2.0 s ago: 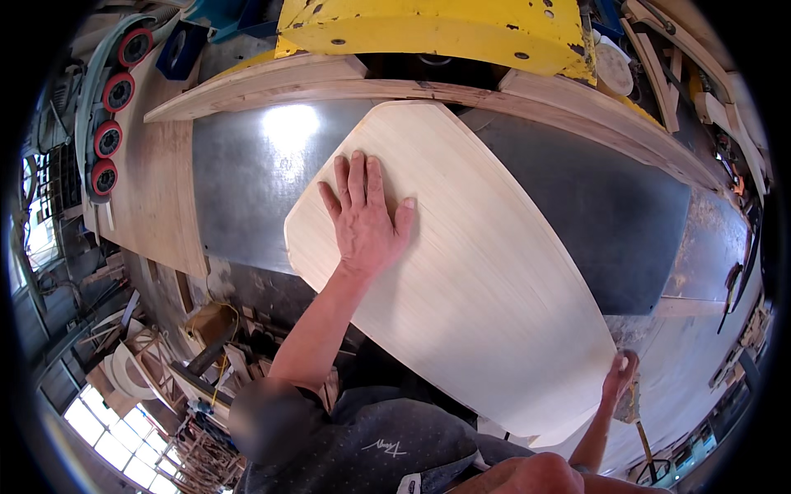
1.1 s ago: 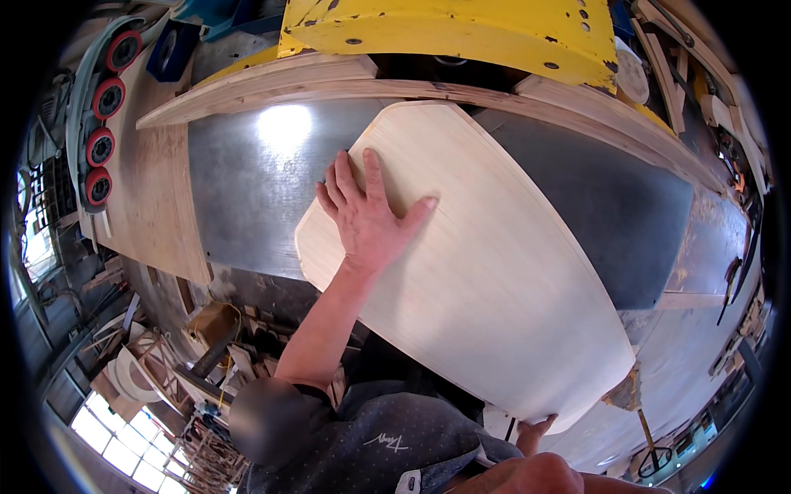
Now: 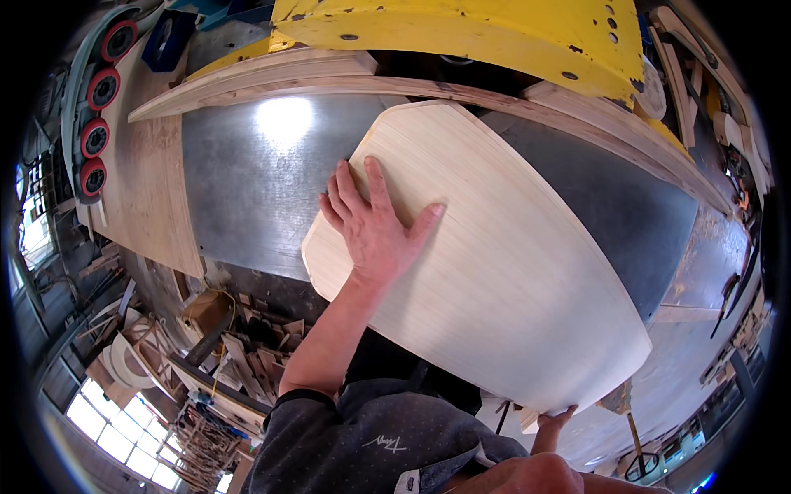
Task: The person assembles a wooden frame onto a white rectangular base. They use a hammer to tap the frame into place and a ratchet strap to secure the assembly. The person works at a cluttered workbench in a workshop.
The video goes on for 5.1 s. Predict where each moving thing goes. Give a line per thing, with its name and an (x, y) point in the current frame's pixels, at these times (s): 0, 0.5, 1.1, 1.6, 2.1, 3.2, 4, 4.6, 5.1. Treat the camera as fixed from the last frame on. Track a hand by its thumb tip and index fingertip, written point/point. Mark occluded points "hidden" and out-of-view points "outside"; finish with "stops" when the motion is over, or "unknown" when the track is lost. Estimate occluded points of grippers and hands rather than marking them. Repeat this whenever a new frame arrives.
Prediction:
pale wooden panel with clipped corners: (476, 266) (484, 264) (496, 252) (491, 281) (485, 281) (484, 276) (515, 290) (591, 372) (650, 368)
left hand: (438, 207)/(371, 156) (442, 207)/(372, 161) (434, 203)/(358, 169) (445, 249)/(377, 209) (441, 242)/(380, 195) (325, 242)/(348, 230) (374, 310)/(413, 310) (492, 395)/(506, 367) (584, 440)/(603, 403)
right hand: (579, 405)/(566, 394) (592, 398)/(580, 386) (614, 378)/(602, 371) (589, 403)/(578, 392) (572, 413)/(561, 402) (567, 412)/(555, 403) (572, 396)/(569, 394) (631, 412)/(632, 408) (619, 430)/(615, 428)

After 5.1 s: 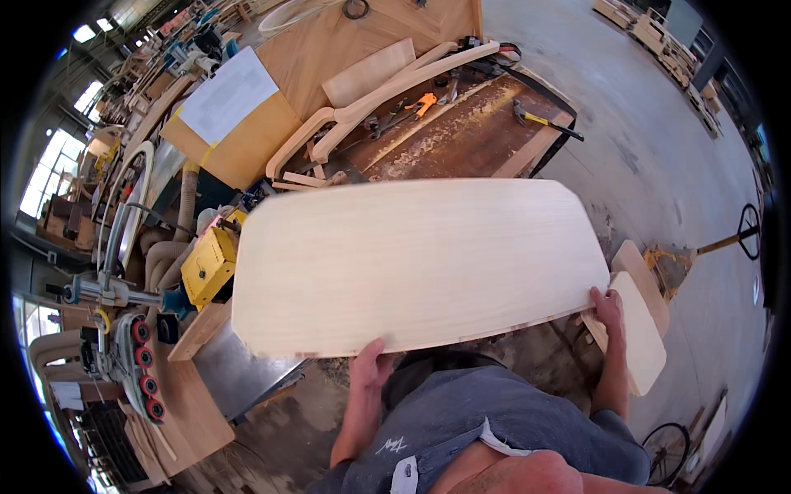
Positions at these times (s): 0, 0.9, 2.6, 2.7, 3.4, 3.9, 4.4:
pale wooden panel with clipped corners: (426, 263) (498, 95) (516, 76) (518, 75) (539, 82) (527, 76) (489, 68)
U-shaped wooden frame: (414, 79) (414, 79) (418, 116) (419, 113) (444, 117) (452, 120) (417, 184)
left hand: (379, 344)/(375, 319) (502, 142)/(496, 132) (304, 130)/(307, 131) (304, 129)/(307, 130) (381, 165)/(364, 160) (404, 183)/(379, 176) (395, 202)/(386, 190)
right hand: (591, 292)/(601, 293) (583, 100)/(581, 102) (565, 65)/(577, 54) (565, 65)/(577, 54) (577, 66)/(585, 54) (567, 58)/(575, 44) (535, 40)/(542, 26)

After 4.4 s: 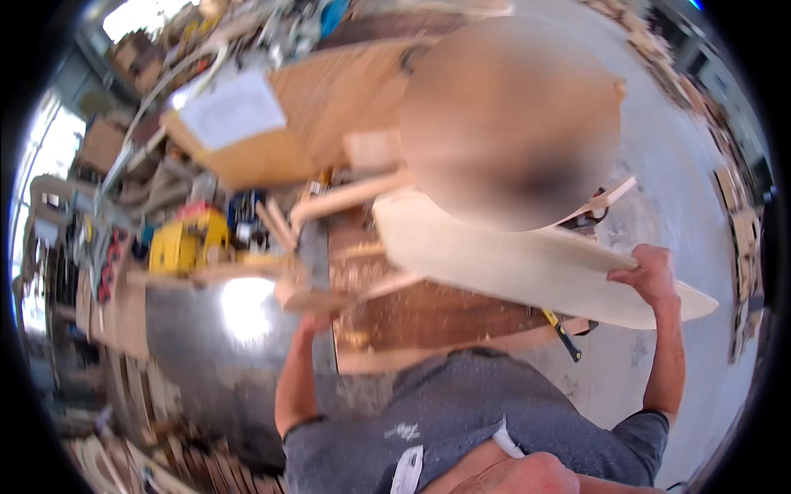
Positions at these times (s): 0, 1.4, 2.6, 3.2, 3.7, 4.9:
pale wooden panel with clipped corners: (531, 266) (484, 222) (484, 225) (529, 216) (545, 229) (550, 300)
U-shaped wooden frame: (402, 280) (430, 273) (564, 216) (549, 212) (557, 198) (543, 251)
left hand: (335, 316)/(343, 292) (311, 310)/(305, 303) (259, 305)/(260, 277) (230, 320)/(244, 283) (236, 317)/(257, 288) (214, 275)/(223, 267)
right hand: (615, 277)/(641, 269) (528, 216)/(548, 192) (630, 181)/(628, 181) (592, 193)/(593, 200) (601, 192)/(599, 193) (613, 262)/(611, 256)

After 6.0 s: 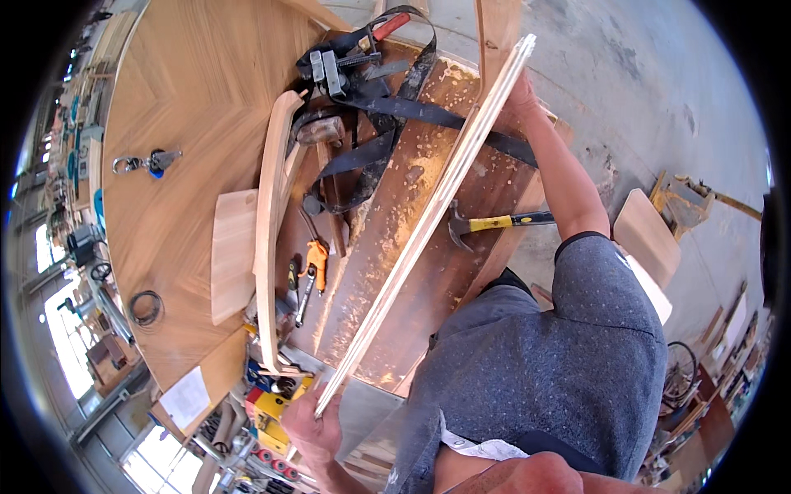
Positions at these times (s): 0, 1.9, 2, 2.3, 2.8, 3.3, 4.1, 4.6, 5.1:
pale wooden panel with clipped corners: (426, 222) (394, 208) (393, 208) (404, 211) (415, 205) (418, 205) (395, 222) (399, 227) (393, 242)
U-shaped wooden frame: (430, 232) hidden hidden (415, 242) (420, 234) (434, 230) (431, 222) (432, 253) (430, 266)
left hand: (333, 398)/(321, 393) (320, 396)/(310, 395) (321, 396)/(311, 394) (327, 393)/(315, 389) (330, 395)/(321, 397) (330, 391)/(318, 397) (330, 379)/(313, 383) stops

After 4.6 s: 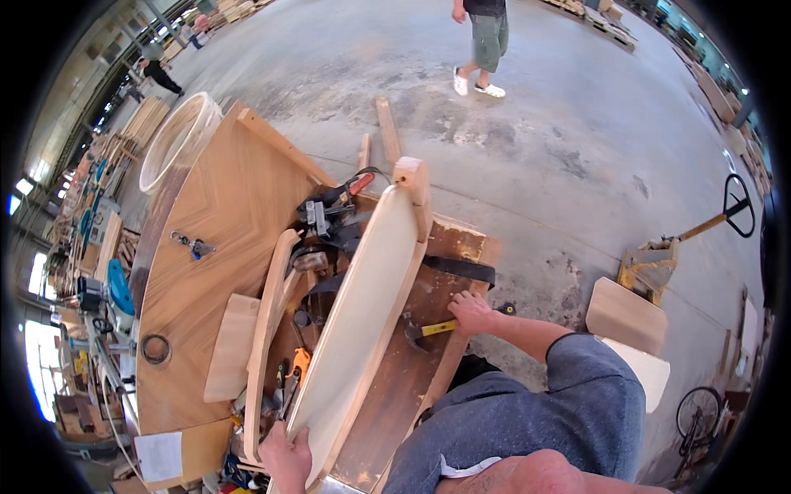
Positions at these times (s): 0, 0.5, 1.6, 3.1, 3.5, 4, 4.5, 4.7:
pale wooden panel with clipped corners: (358, 321) (353, 330) (353, 327) (351, 332) (323, 428) (306, 472) (297, 453) (296, 453)
U-shaped wooden frame: (383, 340) (382, 349) (378, 343) (382, 352) (346, 439) (333, 490) (324, 482) (319, 492)
claw hammer with yellow and black handle: (442, 327) (454, 329) (461, 209) (481, 146) (414, 213) (244, 447) (260, 444) (260, 448)
left hand: (305, 434)/(290, 435) (302, 432)/(288, 434) (301, 436)/(288, 438) (303, 432)/(285, 424) (305, 427)/(288, 428) outside outside outside
right hand: (455, 319)/(452, 307) (469, 337)/(466, 329) (463, 217)/(465, 217) (469, 152)/(482, 158) (427, 202)/(439, 211) (257, 435)/(262, 427) (276, 429)/(276, 416) (280, 431)/(278, 421)

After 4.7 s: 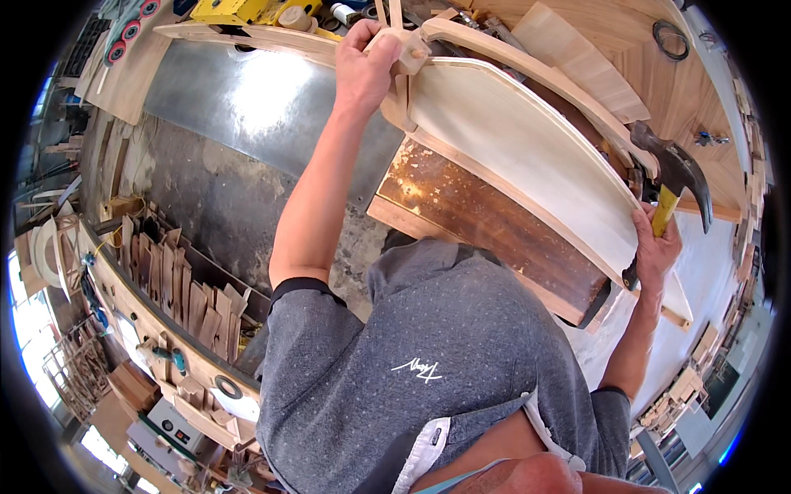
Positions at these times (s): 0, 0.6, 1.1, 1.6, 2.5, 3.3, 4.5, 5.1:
pale wooden panel with clipped corners: (538, 151) (531, 163) (536, 165) (533, 164) (539, 168) (548, 177) (558, 171) (562, 169)
U-shaped wooden frame: (522, 200) (522, 201) (521, 198) (518, 201) (525, 200) (527, 204) (548, 172) (542, 170)
claw hammer with yellow and black handle: (664, 212) (653, 226) (652, 226) (654, 222) (652, 225) (639, 279) (534, 253) (534, 253)
curved wooden rail: (552, 78) (552, 78) (552, 78) (552, 78) (552, 78) (552, 78) (540, 90) (526, 52)
left hand: (394, 39)/(392, 40) (400, 58)/(398, 54) (303, 58)/(357, 40) (354, 48)/(400, 48) (405, 47)/outside (408, 40)/(435, 59) (409, 57)/(420, 51) (418, 51)/(426, 39)
right hand: (638, 208)/(642, 206) (630, 219)/(635, 217) (629, 216)/(634, 219) (634, 215)/(637, 215) (633, 218)/(635, 218) (616, 266)/(627, 256) (584, 111)/(587, 89) (611, 120)/(614, 95)

